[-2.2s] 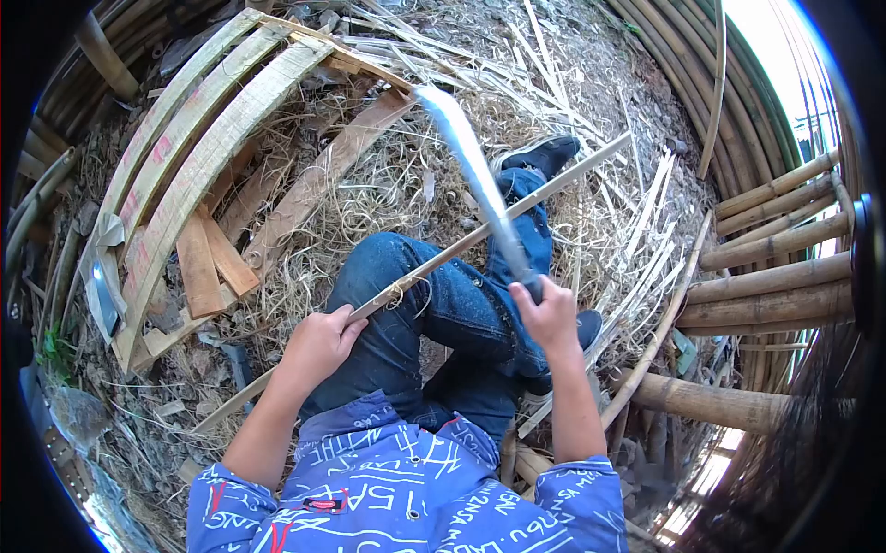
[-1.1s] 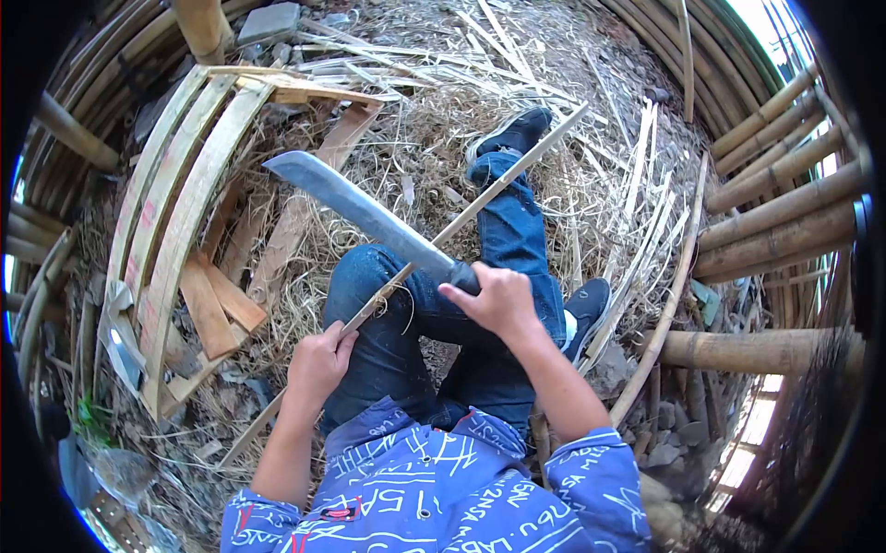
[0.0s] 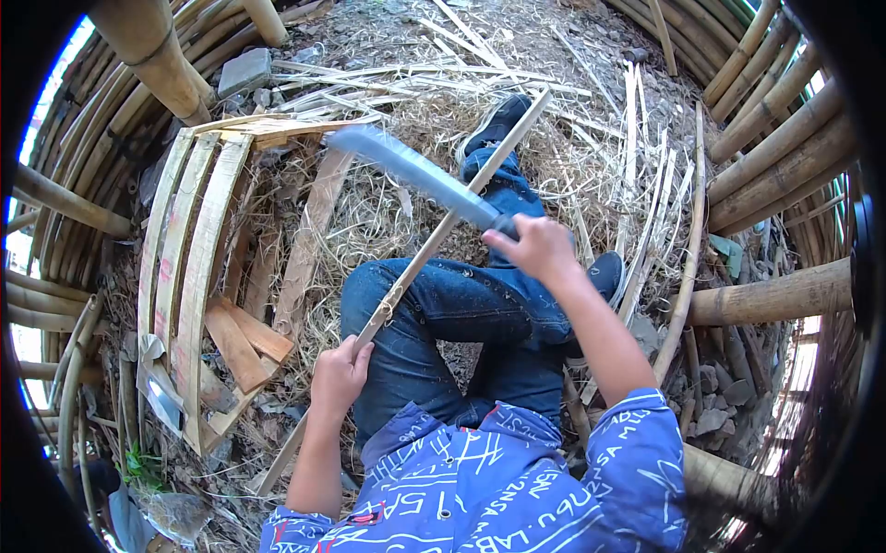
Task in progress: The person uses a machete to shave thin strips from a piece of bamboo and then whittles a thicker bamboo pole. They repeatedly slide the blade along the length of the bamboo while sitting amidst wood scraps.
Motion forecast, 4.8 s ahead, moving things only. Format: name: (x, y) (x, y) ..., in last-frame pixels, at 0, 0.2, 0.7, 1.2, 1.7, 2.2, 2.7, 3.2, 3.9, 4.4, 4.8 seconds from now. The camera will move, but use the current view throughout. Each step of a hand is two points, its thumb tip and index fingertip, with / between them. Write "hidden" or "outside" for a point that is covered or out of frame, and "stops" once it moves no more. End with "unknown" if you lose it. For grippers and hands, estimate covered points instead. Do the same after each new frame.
machete: (422, 174) (515, 130) (554, 115) (460, 166) (456, 166) (551, 104) (579, 95) (585, 172) (384, 235) (445, 187) (512, 148)
long flat bamboo strip: (397, 292) (397, 297) (396, 301) (394, 290) (397, 289) (399, 295) (401, 288) (390, 298) (402, 298) (391, 308) (393, 312)
left hand: (368, 341)/(360, 349) (370, 340)/(357, 347) (371, 341)/(358, 346) (372, 340)/(362, 344) (371, 340)/(360, 347) (370, 339)/(359, 345) (370, 341)/(361, 345) (380, 344)/(360, 350) (393, 333)/(371, 336) (384, 330)/(364, 337) (384, 336)/(364, 338)
right hand: (486, 233)/(520, 235) (548, 185)/(570, 206) (566, 164)/(575, 196) (493, 242)/(511, 253) (509, 232)/(538, 235) (573, 163)/(587, 192) (586, 141)/(593, 178) (575, 222)/(553, 252) (439, 308)/(462, 314) (486, 247)/(512, 255) (534, 199)/(546, 214)

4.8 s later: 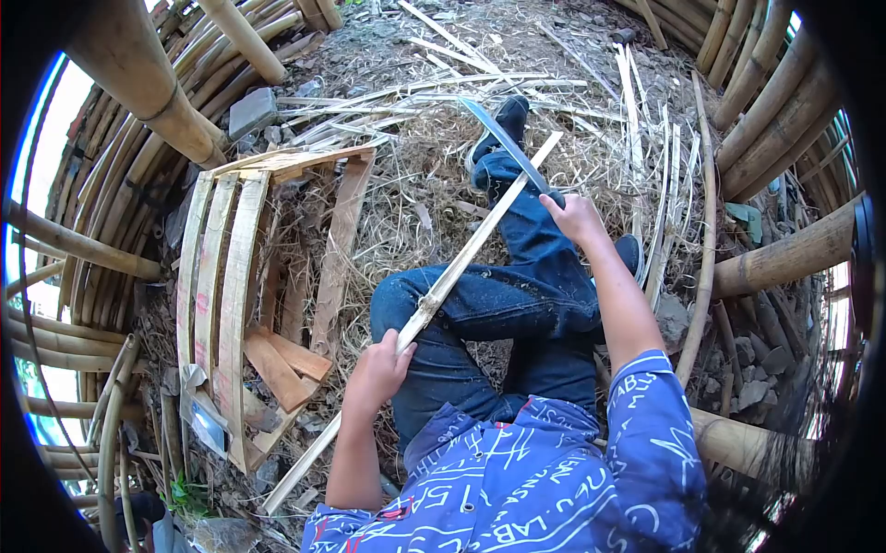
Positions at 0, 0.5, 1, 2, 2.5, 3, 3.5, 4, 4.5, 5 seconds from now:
machete: (512, 149) (538, 133) (405, 262) (453, 181) (465, 158) (444, 172) (500, 102) (516, 95) (578, 92) (547, 168)
long flat bamboo strip: (419, 318) (426, 314) (415, 298) (418, 295) (422, 296) (430, 287) (432, 300) (429, 292) (427, 285) (420, 298)
left hand: (413, 341)/(395, 346) (415, 341)/(396, 344) (408, 330)/(397, 342) (406, 338)/(394, 345) (402, 352)/(390, 356) (399, 367)/(388, 370) (401, 376)/(389, 378) unknown
right hand: (541, 195)/(556, 207) (554, 187)/(565, 206) (478, 302)/(511, 299) (513, 233)/(547, 231) (527, 198)/(560, 197) (519, 213)/(553, 206) (545, 148)/(573, 159) (555, 134)/(583, 147) (603, 157)/(610, 189) (555, 210)/(550, 241)

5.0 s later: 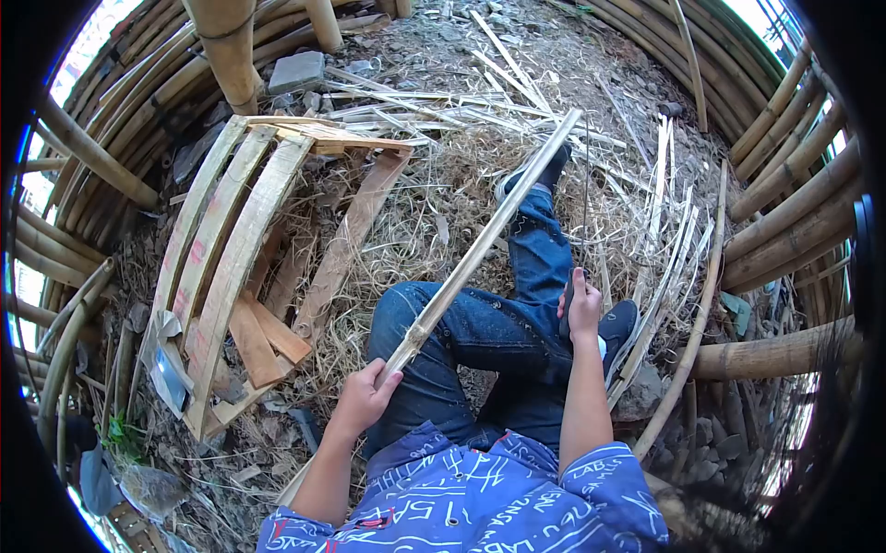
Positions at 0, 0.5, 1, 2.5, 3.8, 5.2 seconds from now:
machete: (583, 221) (593, 216) (596, 219) (407, 265) (438, 249) (489, 214)
long flat bamboo strip: (432, 312) (415, 303) (412, 311) (414, 335) (427, 327) (440, 312)
left hand: (396, 370)/(385, 379) (397, 357)/(385, 366) (398, 356)/(388, 366) (404, 343)/(397, 358) (403, 349)/(396, 363) (404, 350)/(393, 363)
right hand: (579, 263)/(565, 290) (583, 263)/(576, 283) (581, 266)/(576, 283) (470, 321)/(500, 316) (499, 301)/(526, 301) (542, 269)/(567, 272)

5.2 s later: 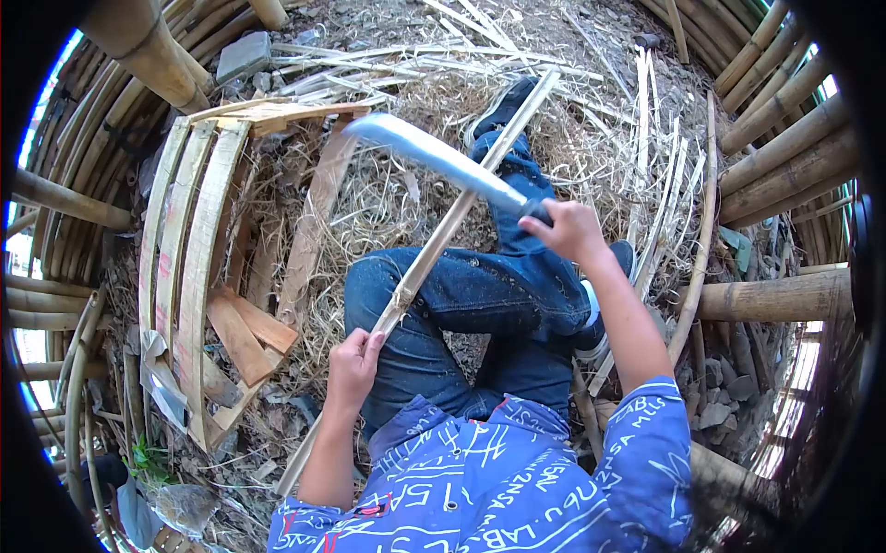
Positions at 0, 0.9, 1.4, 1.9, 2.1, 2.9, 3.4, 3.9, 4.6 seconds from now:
machete: (453, 165) (505, 125) (513, 113) (543, 92) (553, 92) (657, 147) (398, 221) (471, 157) (568, 82)
left hand: (380, 328)/(371, 343) (382, 331)/(373, 343) (382, 332)/(375, 341) (383, 335)/(374, 342) (381, 338)/(373, 347) (372, 346)/(369, 359) (373, 335)/(370, 356) stops
right hand: (520, 219)/(549, 218) (548, 181)/(567, 199) (555, 160)/(577, 173) (578, 142)/(595, 167) (587, 146)/(603, 166) (660, 191)/(654, 223) (484, 280)/(508, 276) (524, 231)/(546, 239) (600, 142)/(614, 165)

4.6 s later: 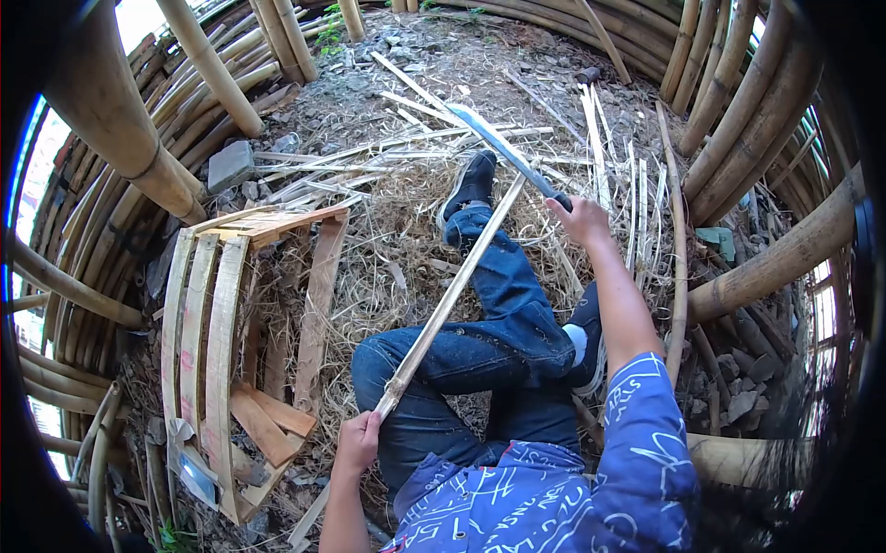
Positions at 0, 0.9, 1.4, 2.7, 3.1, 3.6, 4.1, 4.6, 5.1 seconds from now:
machete: (508, 152) (534, 195) (470, 197) (476, 197) (529, 154) (593, 206) (562, 224) (513, 253) (512, 250)
long flat bamboo strip: (418, 348) (407, 347) (412, 351) (412, 346) (416, 356) (416, 342) (391, 346) (387, 359) (387, 370)
left hand: (375, 409)/(376, 426) (363, 417)/(368, 444) (362, 419)/(364, 444) (362, 425)/(366, 451) (363, 425)/(365, 451) (364, 426)/(365, 450) (383, 418)/(372, 428) (393, 421)/(377, 408) (369, 446)/(359, 426)
right hand: (546, 198)/(567, 214) (555, 278)/(554, 288) (524, 260)/(541, 263) (529, 281)/(543, 286) (551, 223)/(558, 246) (597, 228)/(587, 256) (559, 287)/(550, 311) (517, 299)/(517, 320) (514, 298)/(516, 317)

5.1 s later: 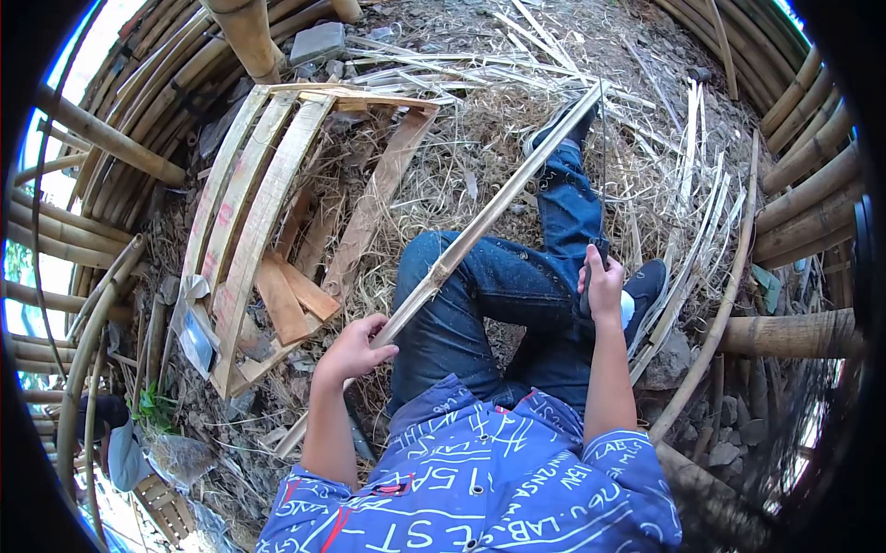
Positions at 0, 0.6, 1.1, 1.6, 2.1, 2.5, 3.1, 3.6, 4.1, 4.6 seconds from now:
machete: (604, 194) (598, 197) (521, 184) (454, 230) (449, 219) (436, 210) (484, 179) (484, 178) (482, 166) (563, 134)
left hand: (394, 345)/(391, 322) (407, 320)/(406, 312) (419, 311)/(408, 321) (421, 300)/(403, 333) (427, 300)/(408, 331) (433, 302)/(412, 326) (428, 303)/(413, 323) (433, 304)/(417, 321) (433, 306)/(416, 322) (424, 315)/(405, 330)
right hand: (591, 241)/(585, 261) (584, 242)/(580, 263) (539, 270)/(555, 277) (517, 293)/(544, 287) (510, 278)/(534, 276) (495, 263)/(525, 267) (532, 233)/(558, 242) (533, 235)/(561, 242) (531, 219)/(556, 228) (589, 179)/(603, 203)

